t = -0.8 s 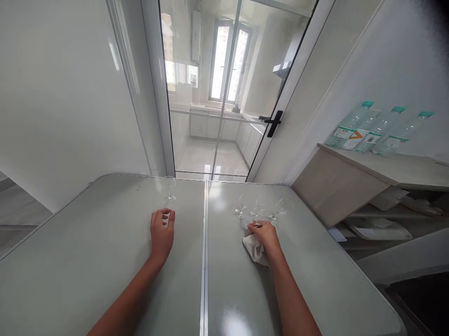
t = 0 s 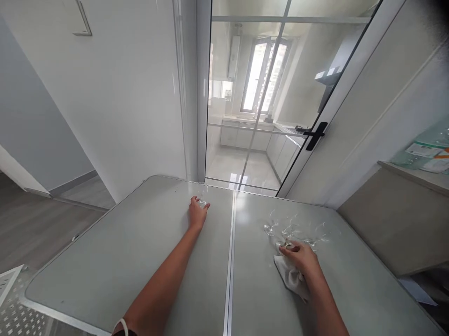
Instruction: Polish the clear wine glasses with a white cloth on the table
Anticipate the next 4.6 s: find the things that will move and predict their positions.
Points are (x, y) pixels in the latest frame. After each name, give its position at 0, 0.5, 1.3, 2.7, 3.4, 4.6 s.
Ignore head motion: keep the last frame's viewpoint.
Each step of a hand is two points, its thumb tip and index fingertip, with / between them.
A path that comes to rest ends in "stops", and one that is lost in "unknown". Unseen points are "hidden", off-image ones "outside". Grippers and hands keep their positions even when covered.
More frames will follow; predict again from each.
clear wine glass: (203, 195) (207, 193) (243, 239) (250, 247) (249, 245) (254, 253)
white cloth: (290, 275) (300, 302) (249, 242) (256, 247) (254, 247) (260, 249)
left hand: (207, 204)/(199, 197) (210, 201)/(210, 197) (233, 246)/(234, 241) (245, 254)/(232, 266) (239, 250)/(237, 255) (247, 263)/(237, 271)
right hand: (282, 248)/(286, 250) (280, 278)/(293, 283) (263, 232)/(262, 229) (261, 240)/(253, 226) (258, 241)/(252, 238) (251, 256)/(244, 250)

